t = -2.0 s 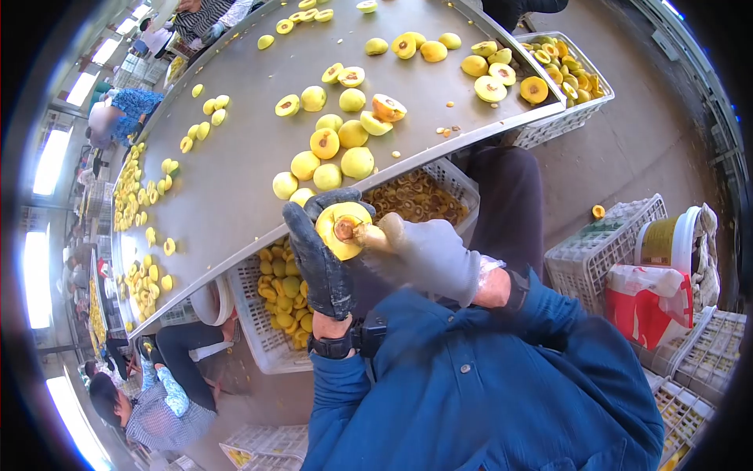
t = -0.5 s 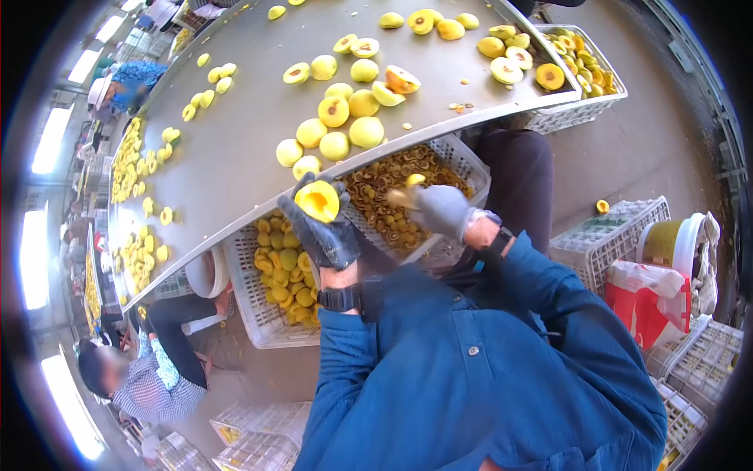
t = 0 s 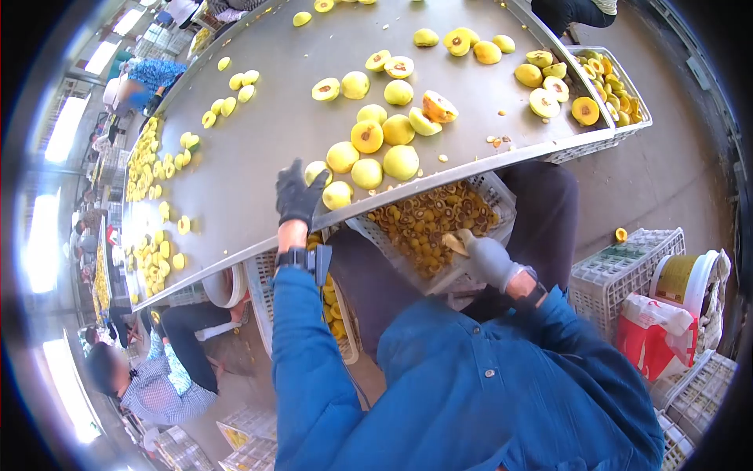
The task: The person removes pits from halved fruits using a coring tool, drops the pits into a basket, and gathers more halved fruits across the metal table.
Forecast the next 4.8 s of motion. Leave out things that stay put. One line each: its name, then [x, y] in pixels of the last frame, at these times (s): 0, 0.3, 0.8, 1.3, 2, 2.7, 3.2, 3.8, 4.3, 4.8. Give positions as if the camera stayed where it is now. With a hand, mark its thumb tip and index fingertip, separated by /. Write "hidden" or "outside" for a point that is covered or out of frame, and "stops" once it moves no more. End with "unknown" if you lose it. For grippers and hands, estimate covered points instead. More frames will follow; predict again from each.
wooden-handled coring tool: [455, 244] [455, 239] [400, 236] [416, 245] [429, 265] [467, 231] [463, 251] [410, 235] [432, 255] [436, 260]
yellow peach half: [318, 174] [308, 177] [373, 228] [396, 239] [410, 244] [347, 249] hidden hidden hidden hidden
yellow peach half: [338, 195] [338, 195] [338, 195] [338, 195] [338, 195] [338, 195] [340, 191] [367, 215] [410, 245] [417, 256]
left hand: [324, 175]/[297, 160] [305, 170]/[305, 160] [368, 218]/[365, 193] [363, 224]/[394, 206] [373, 218]/[413, 210] [310, 245]/[335, 220] [351, 195]/[332, 179] [324, 205]/[359, 179] [369, 229]/[401, 202] [382, 232]/[413, 214]
right hand: [455, 255]/[462, 241] [454, 254]/[460, 239] [403, 261]/[416, 244] [424, 265]/[436, 250] [436, 295]/[436, 287] [473, 243]/[481, 233] [467, 262]/[473, 251] [416, 257]/[427, 238] [436, 279]/[449, 262] [446, 288]/[456, 269]

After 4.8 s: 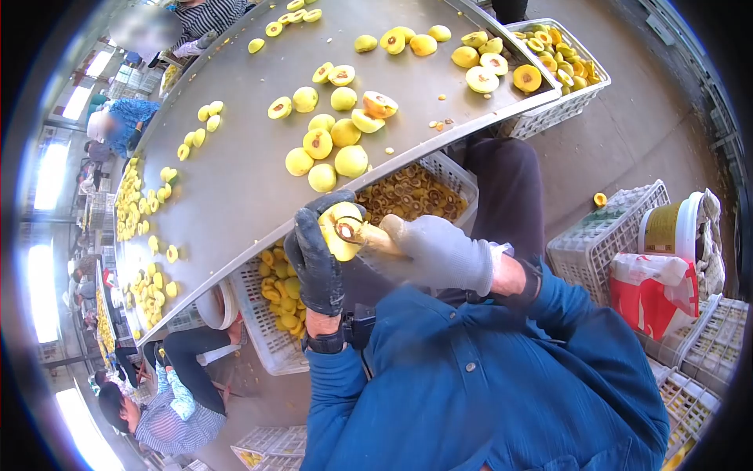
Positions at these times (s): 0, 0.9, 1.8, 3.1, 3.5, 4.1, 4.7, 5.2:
wooden-handled coring tool: [372, 237] [373, 220] [378, 250] [373, 210] [375, 206] [395, 210] [466, 219] [388, 227]
yellow peach half: [341, 230] [349, 199] [340, 217] hidden hidden hidden hidden hidden
yellow peach half: [300, 161] [300, 161] [300, 161] [312, 188] [346, 194] [372, 195] [299, 181] [343, 207]
left hand: [308, 213]/[341, 197] [333, 200]/[330, 177] [314, 218]/[341, 191] [324, 187]/[304, 170] [317, 196]/[332, 169] [357, 191]/[358, 167] [302, 182]/[294, 168] [318, 216]/[337, 192]
right hand: [386, 262]/[393, 242] [371, 252]/[375, 255] [381, 269]/[382, 252] [374, 230]/[384, 213] [384, 229]/[393, 213] [407, 234]/[400, 213] [463, 237]/[474, 220] [394, 247]/[404, 225]

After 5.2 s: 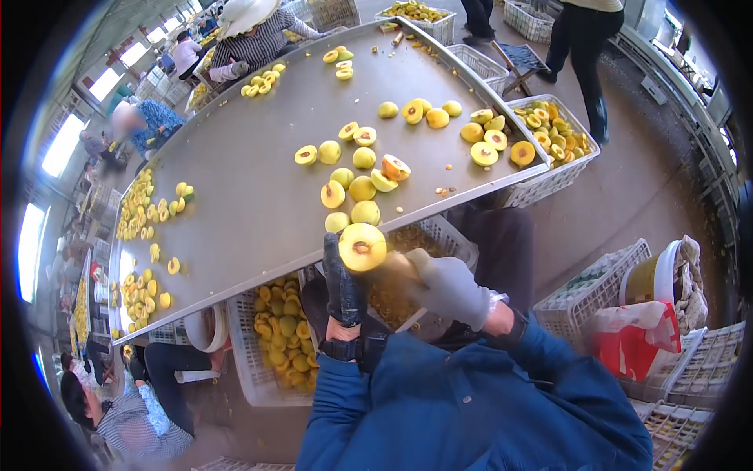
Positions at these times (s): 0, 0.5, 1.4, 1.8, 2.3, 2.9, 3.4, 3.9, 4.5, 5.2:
wooden-handled coring tool: [400, 266] [391, 265] [399, 277] [399, 289] [401, 285] [385, 285] [415, 255] [430, 268] [362, 271] [384, 278]
yellow peach half: [362, 247] [374, 251] [394, 249] [398, 263] [380, 263] [363, 249] [290, 303] hidden hidden hidden
yellow peach half: [338, 223] [338, 223] [338, 223] [338, 223] [338, 223] [338, 223] [338, 223] [342, 218] [338, 262] [361, 272]
left hand: [342, 250]/[357, 234] [353, 261]/[367, 251] [365, 256]/[372, 232] [392, 257]/[398, 250] [378, 255]/[391, 251] [352, 248]/[364, 232] [264, 304]/[279, 289] [350, 226]/[333, 212] [323, 272]/[332, 253] [342, 306]/[335, 284]
right hand: [403, 283]/[413, 266] [398, 285]/[382, 259] [401, 300]/[396, 305] [406, 308]/[409, 306] [406, 309]/[406, 317] [388, 298]/[390, 283] [415, 263]/[426, 254] [425, 278]/[430, 269] [364, 289]/[373, 273] [385, 296]/[391, 295]

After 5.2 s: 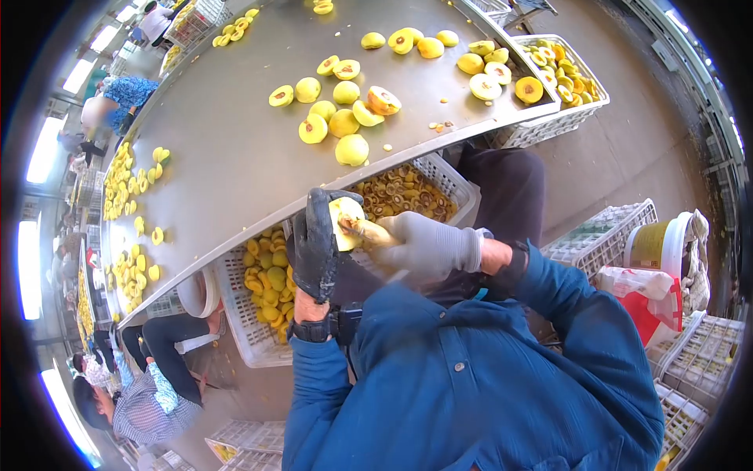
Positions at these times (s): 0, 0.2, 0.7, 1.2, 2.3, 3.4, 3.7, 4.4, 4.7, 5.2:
wooden-handled coring tool: [369, 232] [371, 218] [378, 252] [355, 236] [411, 224] [379, 172] [384, 168] [365, 219] [369, 221] [370, 226]
yellow peach half: [346, 223] [347, 203] [367, 225] [337, 208] hidden hidden hidden hidden hidden hidden
yellow peach half: [313, 128] [313, 128] [313, 128] [313, 128] [313, 128] [355, 174] [353, 182] [340, 202] stops
left hand: [327, 262]/[317, 238] [335, 221]/[333, 199] [338, 208]/[376, 208] [297, 202]/[333, 188] [261, 192]/[251, 184] [344, 178]/[348, 160] [337, 180]/[340, 158] [299, 200]/[316, 168] [306, 206]/[316, 177] [307, 194]/[330, 167]
right hand: [372, 253]/[379, 251] [372, 255]/[366, 262] [383, 281]/[385, 289] [368, 255]/[377, 272] [413, 235]/[422, 228] [363, 190]/[373, 167] [364, 186]/[361, 179] [368, 244]/[379, 224] [372, 244]/[384, 224] [376, 261]/[372, 264]

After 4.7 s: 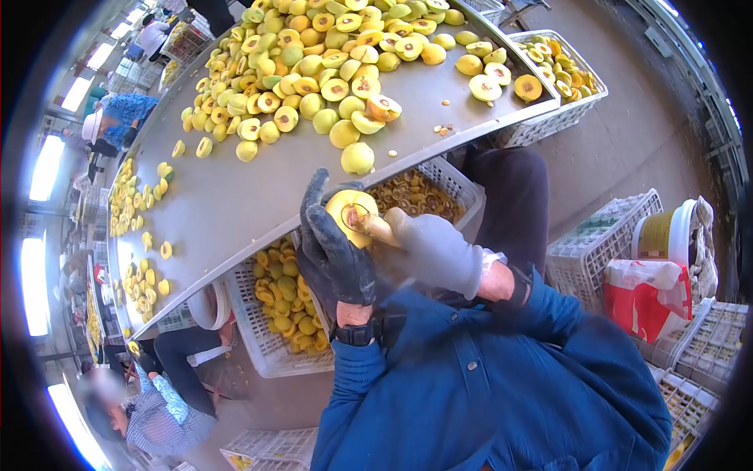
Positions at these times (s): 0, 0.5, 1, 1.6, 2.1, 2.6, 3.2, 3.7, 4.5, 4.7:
wooden-handled coring tool: [378, 228] [379, 234] [390, 239] [371, 230] [390, 241] [393, 240] [380, 242] [384, 240] [368, 241] [369, 243]
yellow peach half: [351, 217] [356, 211] [373, 214] [355, 199] [385, 212] [376, 209] [367, 209] [370, 211] [359, 214] [360, 218]
left hand: [316, 217]/[324, 188] [316, 205]/[337, 177] [345, 189]/[363, 181] [308, 183]/[338, 172] [357, 188]/[377, 188] [333, 188]/[370, 185] [318, 194]/[361, 184] [332, 189]/[370, 191] [318, 201]/[350, 190] [318, 214]/[352, 197]
right hand: [382, 251]/[393, 231] [388, 268]/[383, 271] [393, 261]/[393, 262] [370, 260]/[369, 264] [396, 268]/[398, 269] [394, 271]/[400, 278] [383, 272]/[386, 276] [390, 271]/[397, 278] [381, 265]/[377, 259] [382, 266]/[385, 253]

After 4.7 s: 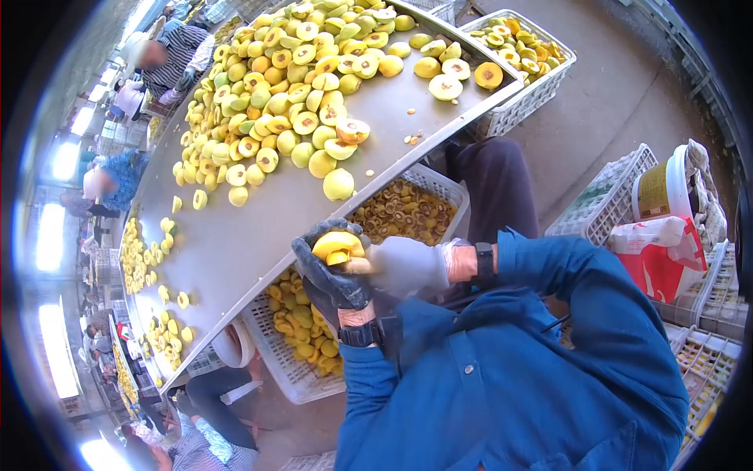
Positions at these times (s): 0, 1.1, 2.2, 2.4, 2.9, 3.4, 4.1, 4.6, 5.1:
wooden-handled coring tool: [358, 265] [425, 256] [368, 212] [353, 223] [357, 233] [372, 249] [372, 234] [414, 234] [401, 221]
yellow peach half: [338, 246] [313, 329] hidden hidden hidden hidden hidden hidden hidden
large yellow peach half: [339, 185] [339, 185] [315, 211] [323, 216] [334, 223] [354, 222] [315, 232] hidden hidden
yellow peach half: [322, 164] [322, 164] [322, 164] [322, 164] [322, 164] [322, 164] [322, 164] [322, 164] [313, 190]
left hand: [300, 250]/[329, 228] [337, 348]/[329, 343] [309, 199]/[308, 185] [310, 208]/[307, 193] [297, 223]/[319, 206] [326, 209]/[349, 202] [285, 241]/[307, 216] [288, 219]/[270, 209] [301, 187]/[304, 173]
right hand: [373, 284]/[375, 271] [427, 270]/[423, 259] [368, 232]/[377, 212] [360, 240]/[362, 219] [375, 253]/[355, 237] [379, 273]/[382, 270] [377, 260]/[374, 263] [413, 246]/[418, 231] [405, 239]/[411, 227]

